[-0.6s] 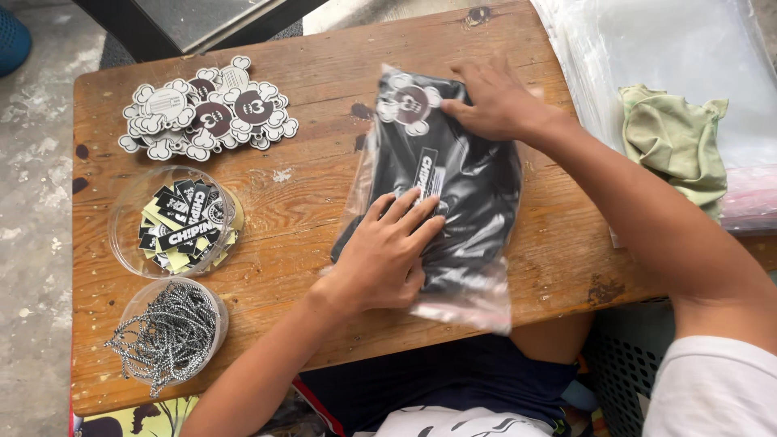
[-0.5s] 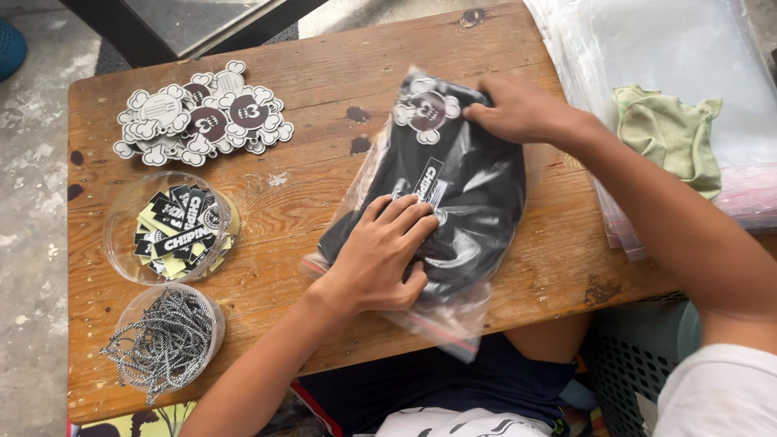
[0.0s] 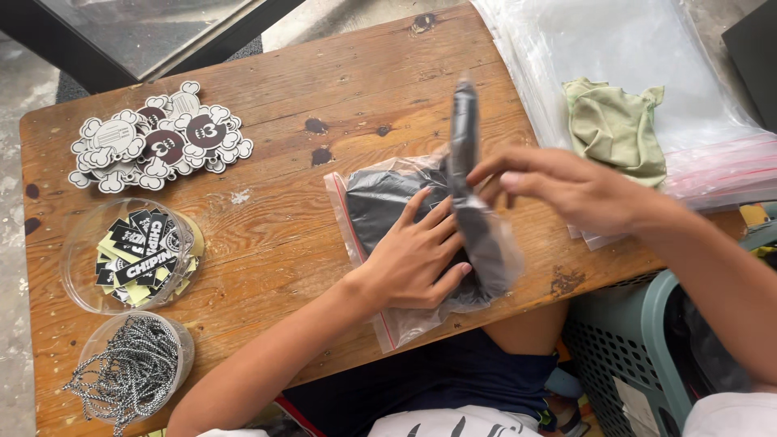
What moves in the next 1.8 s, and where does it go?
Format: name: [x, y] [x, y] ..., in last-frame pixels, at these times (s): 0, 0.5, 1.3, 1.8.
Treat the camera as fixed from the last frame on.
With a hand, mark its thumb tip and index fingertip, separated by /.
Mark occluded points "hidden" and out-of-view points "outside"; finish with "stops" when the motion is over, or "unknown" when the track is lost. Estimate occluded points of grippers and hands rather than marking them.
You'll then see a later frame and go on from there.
black garment in a clear zip bag: [437, 233] [400, 242] stops
left hand: [470, 267]/[482, 223] [347, 238]/[365, 201] [395, 222]/[394, 167] [392, 228]/[396, 173]
right hand: [506, 184]/[469, 193] [431, 284]/[398, 192] [384, 307]/[393, 198] [383, 305]/[393, 210]

